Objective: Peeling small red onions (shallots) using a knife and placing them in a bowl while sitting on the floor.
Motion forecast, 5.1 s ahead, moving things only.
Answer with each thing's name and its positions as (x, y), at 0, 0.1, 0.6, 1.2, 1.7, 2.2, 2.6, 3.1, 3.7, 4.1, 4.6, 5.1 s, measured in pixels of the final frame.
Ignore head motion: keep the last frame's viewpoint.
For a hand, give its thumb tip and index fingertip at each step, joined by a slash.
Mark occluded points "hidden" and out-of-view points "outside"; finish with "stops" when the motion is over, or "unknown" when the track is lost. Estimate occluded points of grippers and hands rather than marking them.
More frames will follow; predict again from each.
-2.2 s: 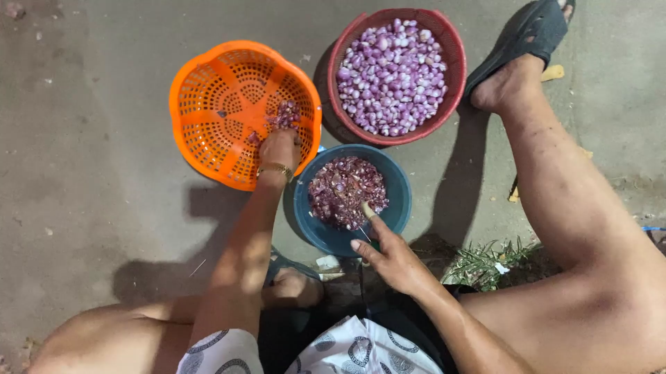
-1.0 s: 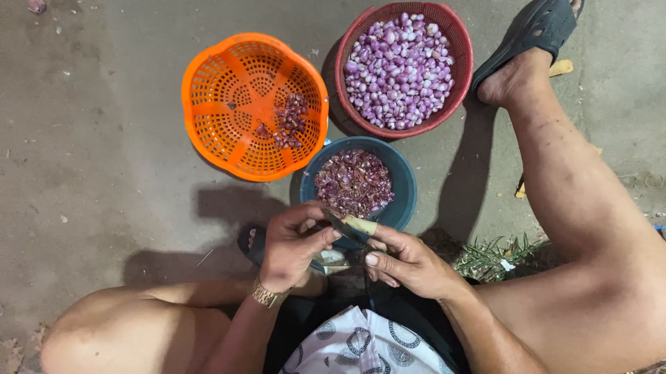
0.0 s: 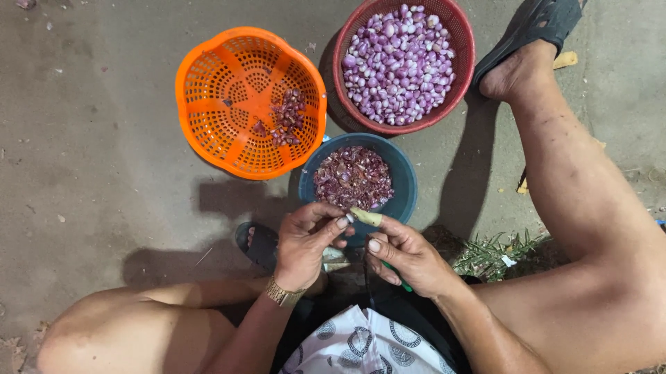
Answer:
green-handled knife: (373, 249) (372, 250) (374, 250) (374, 247) (373, 247) (374, 245) (377, 242) (375, 236) (378, 228) (365, 245) (382, 233) (382, 219)
left hand: (346, 220)/(340, 214) (346, 220)/(342, 213) (347, 226)/(339, 212) (340, 219)/(339, 209) (346, 224)/(339, 213) (350, 229)/(339, 219) (346, 226)/(343, 216) (340, 222)/(338, 209) (338, 221)/(337, 211) (342, 226)/(332, 218) (345, 226)/(340, 216) (335, 205)/(334, 199)
right hand: (374, 241)/(361, 212) (373, 241)/(359, 212) (373, 247)/(358, 210) (376, 247)/(358, 216) (377, 250)/(358, 214) (380, 249)/(361, 218) (382, 244)/(366, 215) (381, 240)/(367, 207) (381, 228)/(369, 196) (371, 257)/(356, 214) (388, 240)/(373, 204) (387, 219)/(377, 187)

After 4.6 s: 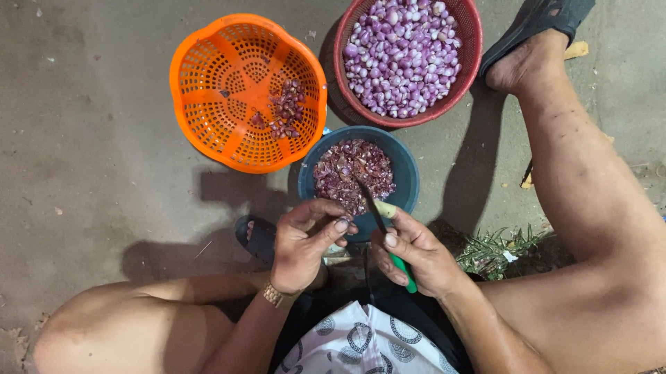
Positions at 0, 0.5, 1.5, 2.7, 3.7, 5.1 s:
green-handled knife: (383, 231) (383, 215) (417, 211) (375, 240) (365, 234) (380, 232)
small shallot: hidden hidden hidden (341, 209) (347, 223) (350, 217)
left hand: (344, 223)/(340, 213) (335, 201)/(334, 194) (293, 123)/(287, 110) (334, 212)/(335, 204) (349, 228)/(339, 218) (350, 222)/(344, 211)
right hand: (389, 237)/(374, 201) (388, 216)/(378, 182) (383, 231)/(383, 228) (381, 242)/(361, 206) (372, 252)/(356, 214) (383, 237)/(368, 204)

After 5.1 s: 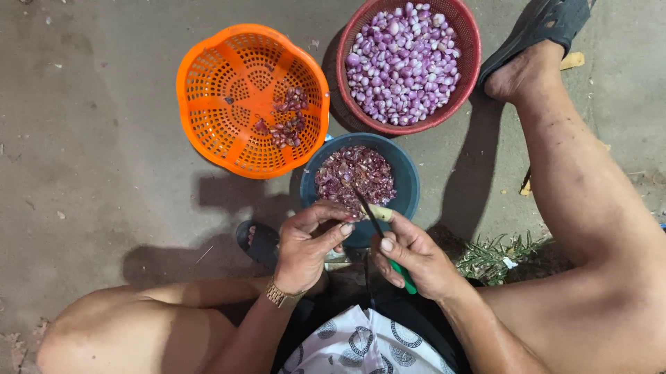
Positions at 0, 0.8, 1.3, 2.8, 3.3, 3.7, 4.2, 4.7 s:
green-handled knife: (381, 235) (379, 245) (379, 244) (384, 224) (391, 221) (393, 219) (391, 214) (395, 191)
small shallot: (352, 220) (352, 223) (352, 225) (350, 218) (364, 239) (355, 227) (356, 201) hidden
left hand: (352, 226)/(345, 215) (346, 223)/(342, 214) (346, 223)/(345, 217) (342, 217)/(347, 206) (358, 241)/(359, 229) (354, 230)/(353, 219) (355, 194)/(354, 187) (362, 141)/(367, 128)
right hand: (384, 241)/(369, 208) (383, 247)/(366, 217) (383, 248)/(366, 215) (384, 232)/(378, 192) (373, 236)/(381, 190) (379, 230)/(388, 187) (383, 215)/(392, 182) (384, 202)/(380, 197)

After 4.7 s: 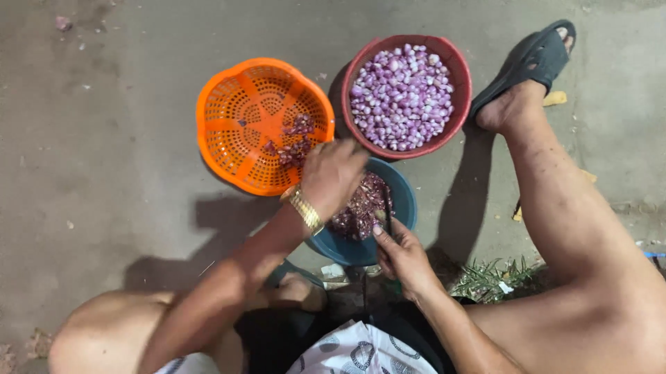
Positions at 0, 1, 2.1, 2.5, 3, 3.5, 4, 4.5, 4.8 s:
green-handled knife: (388, 218) (389, 206) (422, 238) (373, 233) (364, 218) (360, 256) (357, 280) (366, 287) (361, 283)
small shallot: hidden hidden hidden hidden hidden (330, 231) (338, 264) (330, 260) (331, 263)
left hand: (359, 170)/(363, 159) (371, 212)/(360, 206) (320, 224)/(332, 217) (302, 133)/(307, 129) (306, 142)/(305, 137) (325, 237)/(325, 219) (337, 269)/(333, 258) (324, 263)/(328, 248) (331, 267)/(327, 254)
right hand: (378, 228)/(375, 223) (364, 216)/(364, 206) (387, 251)/(387, 248) (360, 251)/(368, 225) (363, 246)/(364, 204) (363, 262)/(345, 228) (367, 289)/(348, 258) (373, 289)/(357, 249) (370, 293)/(356, 254)

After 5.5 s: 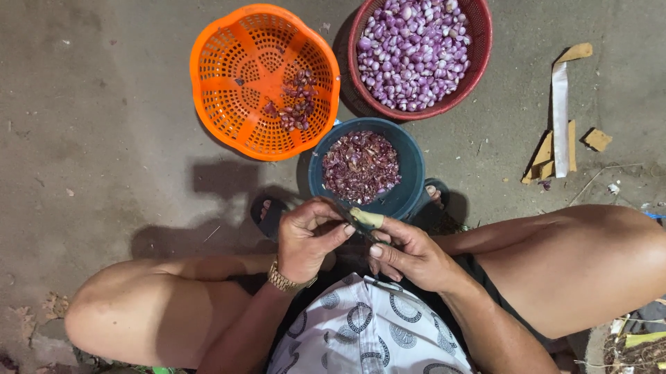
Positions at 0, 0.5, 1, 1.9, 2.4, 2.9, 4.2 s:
green-handled knife: (365, 231) (373, 237) (364, 231) (380, 235) (370, 233) (376, 237) (364, 229)
left hand: (351, 229)/(340, 218) (349, 221)/(344, 209) (347, 223)/(338, 216) (343, 217)/(338, 205) (348, 222)/(339, 213) (351, 217)/(350, 208) (345, 218)/(343, 209)
right hand: (376, 251)/(360, 214) (379, 240)/(366, 207) (375, 250)/(359, 210) (382, 241)/(368, 201) (377, 246)/(361, 209) (376, 238)/(364, 202) (375, 249)/(359, 209)

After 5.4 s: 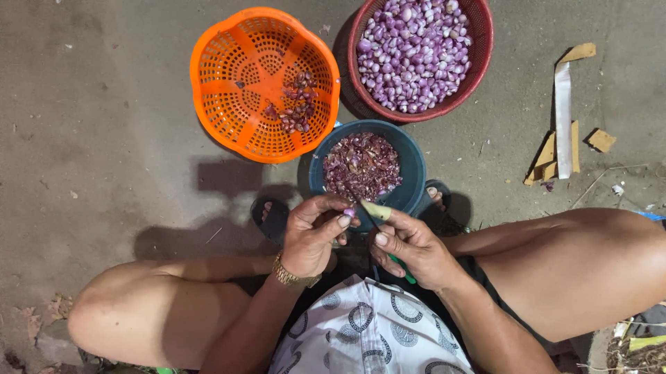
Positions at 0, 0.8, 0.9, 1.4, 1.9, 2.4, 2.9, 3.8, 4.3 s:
right hand: (381, 237)/(369, 205) (380, 240)/(368, 201) (380, 241)/(368, 201) (378, 247)/(364, 208) (381, 243)/(369, 206) (377, 247)/(363, 209) stops

